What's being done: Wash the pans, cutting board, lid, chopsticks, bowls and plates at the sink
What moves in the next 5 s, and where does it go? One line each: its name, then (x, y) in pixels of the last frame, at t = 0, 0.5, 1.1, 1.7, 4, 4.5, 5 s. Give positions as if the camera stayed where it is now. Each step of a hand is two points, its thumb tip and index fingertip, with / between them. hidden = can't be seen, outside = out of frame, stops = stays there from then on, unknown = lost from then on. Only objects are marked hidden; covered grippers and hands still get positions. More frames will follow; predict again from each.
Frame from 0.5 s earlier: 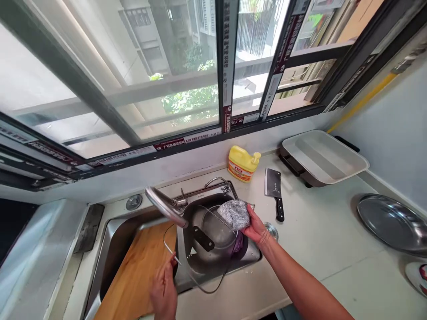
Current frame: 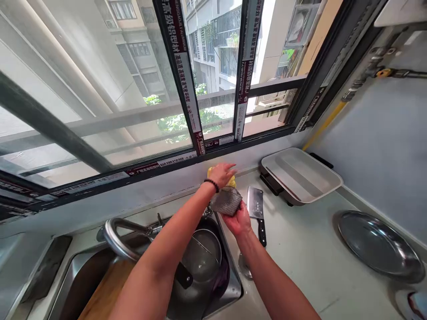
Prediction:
square glass lid with black handle: (181, 274) (181, 274) (181, 274) (183, 276) (179, 284) (186, 270) (191, 258)
gray scrubbing cloth: (225, 202) (227, 199) (216, 238) (192, 292) (161, 302) (194, 287) (162, 300)
left hand: (235, 171)/(235, 168) (234, 175)/(235, 176) (190, 258)/(199, 262) (137, 303)/(145, 288) (124, 313)/(148, 287) unknown
right hand: (236, 197)/(230, 191) (233, 193)/(229, 185) (222, 229)/(217, 229) (180, 312)/(176, 296) outside/(155, 302) (185, 310)/(181, 286) outside/(154, 292)

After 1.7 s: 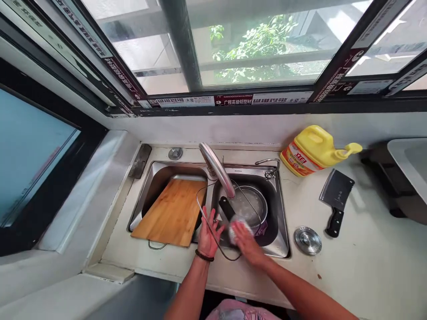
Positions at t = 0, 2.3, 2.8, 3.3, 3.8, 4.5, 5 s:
square glass lid with black handle: (227, 213) (223, 217) (230, 211) (238, 205) (245, 199) (248, 215) (230, 224)
gray scrubbing cloth: (239, 229) (215, 223) (239, 227) (217, 222) (264, 218) (278, 222) (242, 204)
left hand: (202, 216)/(203, 208) (192, 216)/(206, 208) unknown
right hand: (229, 237)/(224, 225) (216, 238)/(210, 220) (230, 237)/(227, 220) (208, 242)/(211, 214) (263, 225)/(256, 216) (281, 213)/(280, 216) unknown

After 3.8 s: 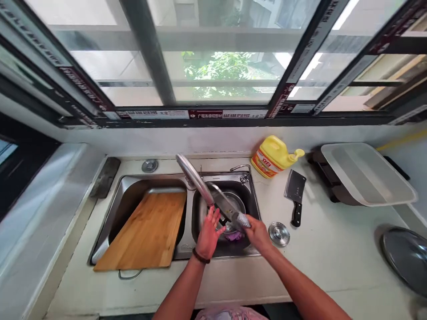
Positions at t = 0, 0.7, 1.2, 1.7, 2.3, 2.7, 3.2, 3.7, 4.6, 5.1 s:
square glass lid with black handle: (225, 204) (227, 220) (211, 232) (208, 233) (206, 237) (206, 238) (200, 238) (194, 238) (199, 236) (201, 243)
gray scrubbing cloth: (242, 220) (254, 222) (222, 210) (193, 199) (193, 199) (193, 199) (214, 210) (219, 236) (203, 271) (189, 241)
left hand: (203, 216)/(212, 206) (201, 233)/(202, 218) (198, 257)/(191, 231) (199, 258)/(193, 229) (194, 263)/(192, 232) (193, 266)/(190, 233) (184, 270)/(180, 237) (179, 269)/(175, 239) (182, 261)/(184, 243) (187, 264)/(188, 246)
right hand: (242, 227)/(235, 219) (256, 212)/(255, 215) unknown

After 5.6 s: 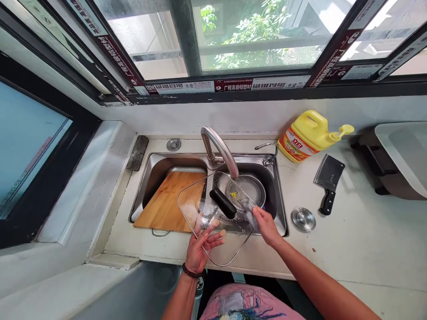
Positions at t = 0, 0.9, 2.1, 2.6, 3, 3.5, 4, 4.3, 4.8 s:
square glass lid with black handle: (219, 215) (223, 219) (238, 234) (239, 236) (241, 239) (230, 231) (209, 221) (212, 222) (209, 216)
gray scrubbing cloth: (250, 214) (226, 198) (201, 190) (204, 191) (209, 186) (235, 182) (245, 222) (253, 212) (242, 220)
left hand: (207, 232)/(201, 216) (215, 237)/(207, 218) (216, 251)/(218, 222) (213, 257)/(215, 222) (211, 252)/(214, 223) (196, 244)/(197, 218) (183, 242)/(178, 223) (189, 248)/(192, 224) (207, 255)/(202, 228)
right hand: (249, 213)/(241, 211) (230, 204)/(226, 198) (201, 210)/(193, 197) (201, 196)/(201, 194) (205, 195)/(208, 193) (233, 185)/(237, 186) (240, 205)/(241, 212) (246, 202)/(247, 206) (244, 204)/(241, 208)

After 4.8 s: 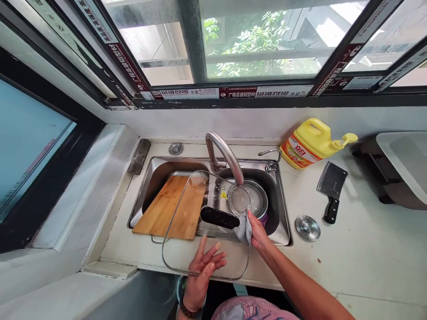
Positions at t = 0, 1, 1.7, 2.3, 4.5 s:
square glass lid with black handle: (210, 222) (206, 225) (226, 223) (206, 228) (229, 217)
gray scrubbing cloth: (244, 228) (241, 233) (259, 208) (262, 213) (249, 218)
left hand: (209, 265)/(204, 236) (188, 245)/(177, 230) (179, 253)/(197, 230) (183, 254)/(179, 233) (221, 241)/(220, 221)
right hand: (246, 211)/(243, 215) (248, 220)/(244, 225) (253, 197)/(253, 202) (258, 206)/(260, 209) unknown

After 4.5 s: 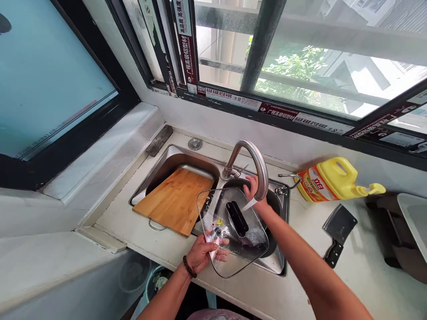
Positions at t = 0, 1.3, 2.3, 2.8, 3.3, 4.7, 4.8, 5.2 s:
square glass lid with black handle: (232, 227) (251, 233) (266, 242) (300, 257) (245, 239) (236, 220) (238, 219) (251, 216)
left hand: (220, 247)/(221, 228) (226, 216)/(232, 215) (240, 218)/(240, 207) (239, 220)/(239, 222) (224, 238)/(218, 217) (221, 238)/(216, 217) (221, 235)/(218, 217) (228, 211)/(228, 206)

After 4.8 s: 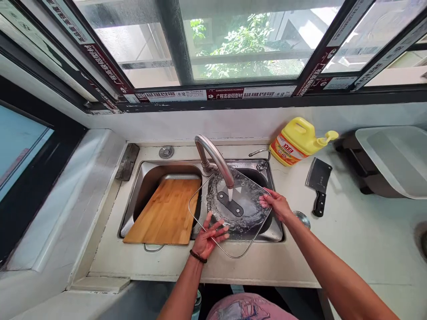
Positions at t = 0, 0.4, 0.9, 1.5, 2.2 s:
square glass lid with black handle: (230, 208) (240, 200) (220, 215) (202, 233) (144, 212)
metal faucet lever: hidden hidden hidden (225, 163) (217, 156)
left hand: (217, 230)/(212, 213) (218, 204)/(219, 198) (215, 230)/(200, 212) (185, 246)/(172, 228) (128, 214)/(121, 195)
right hand: (262, 195)/(263, 188) (276, 198)/(277, 192) (233, 215)/(237, 201) (222, 169)/(222, 161) (202, 199)/(200, 201)

